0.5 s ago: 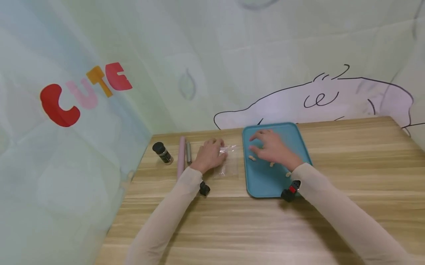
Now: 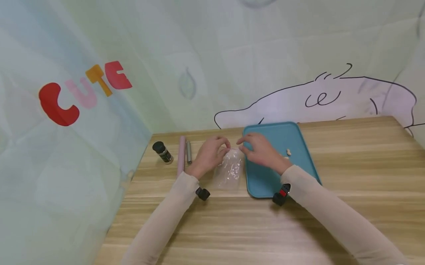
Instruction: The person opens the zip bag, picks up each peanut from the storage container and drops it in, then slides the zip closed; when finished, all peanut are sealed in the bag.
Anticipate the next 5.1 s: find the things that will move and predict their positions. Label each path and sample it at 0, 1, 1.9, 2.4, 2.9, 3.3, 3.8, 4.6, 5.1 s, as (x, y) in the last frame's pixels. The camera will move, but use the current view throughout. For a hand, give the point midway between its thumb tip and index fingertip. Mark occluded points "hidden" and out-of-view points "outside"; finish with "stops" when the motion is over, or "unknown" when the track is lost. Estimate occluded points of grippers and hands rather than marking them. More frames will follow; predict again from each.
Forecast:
clear zip bag: (229, 168) (249, 146) (259, 148) (263, 145) (261, 145) (256, 143) (238, 131) (237, 131) (244, 133)
left hand: (221, 148) (239, 144) (246, 147) (245, 145) (257, 140) (252, 140) (238, 128) (236, 127) (243, 128)
right hand: (231, 146) (246, 148) (252, 146) (263, 135) (257, 141) (260, 138) (263, 139) (256, 144) (258, 128)

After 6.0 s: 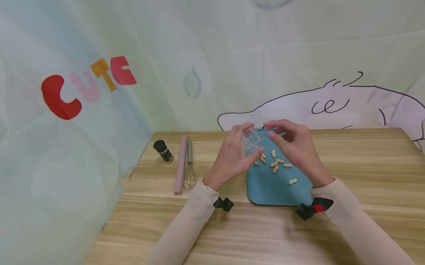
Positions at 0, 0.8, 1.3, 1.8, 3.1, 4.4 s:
peanut in shell: (280, 160) (280, 160) (280, 160) (275, 157) (270, 135) hidden
right hand: (258, 130) (269, 146) (268, 158) (265, 157) (262, 135) (262, 135)

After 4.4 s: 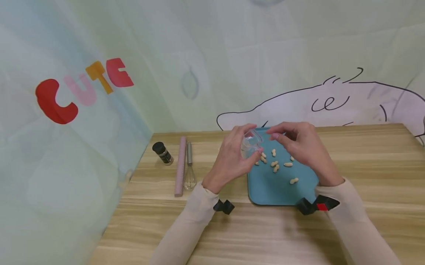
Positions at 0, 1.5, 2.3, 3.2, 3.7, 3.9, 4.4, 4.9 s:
clear zip bag: (250, 144) (251, 143) (254, 144) (254, 145) (254, 145) (254, 145) (256, 147) (258, 148)
peanut in shell: (292, 158) (292, 155) (272, 131) (261, 139) hidden hidden hidden hidden
left hand: (250, 138) (250, 138) (252, 139) (253, 140) (253, 140) (252, 140) (255, 141) (257, 143)
right hand: (262, 135) (283, 155) (265, 131) (255, 140) (255, 140) (263, 135) (277, 160) (279, 165)

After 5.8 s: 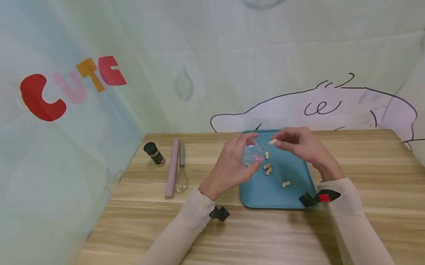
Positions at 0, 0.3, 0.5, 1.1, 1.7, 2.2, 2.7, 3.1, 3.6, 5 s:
peanut in shell: (273, 141) (275, 132) (270, 135) (255, 151) hidden hidden hidden hidden hidden hidden
peanut in shell: (286, 184) (286, 184) (286, 184) (286, 184) (286, 184) (286, 184) (285, 183) (278, 170) (274, 136) hidden
right hand: (264, 143) (266, 133) (262, 136) (256, 144) (269, 157) (276, 180) (278, 184) (268, 171) (264, 138) (257, 139)

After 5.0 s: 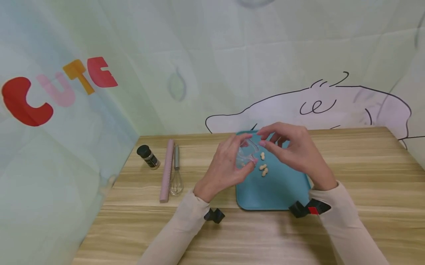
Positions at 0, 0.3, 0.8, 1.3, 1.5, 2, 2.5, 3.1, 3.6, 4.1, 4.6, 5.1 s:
peanut in shell: (262, 156) (262, 156) (262, 156) (262, 156) (263, 155) (267, 141) (270, 129) (258, 136) hidden hidden hidden hidden
right hand: (252, 141) (254, 138) (254, 146) (253, 152) (254, 154) (257, 140) (261, 129) (249, 136) (249, 137) (250, 138) (253, 158) (252, 165)

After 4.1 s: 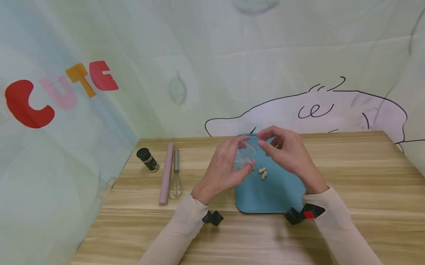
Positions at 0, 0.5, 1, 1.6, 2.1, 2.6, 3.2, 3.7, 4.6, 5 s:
peanut in shell: (262, 170) (262, 170) (262, 170) (262, 168) (260, 155) (261, 139) (259, 142) hidden hidden hidden
right hand: (250, 141) (253, 161) (251, 168) (251, 168) (250, 156) (251, 139) (250, 141) (248, 144) (251, 145) (254, 166)

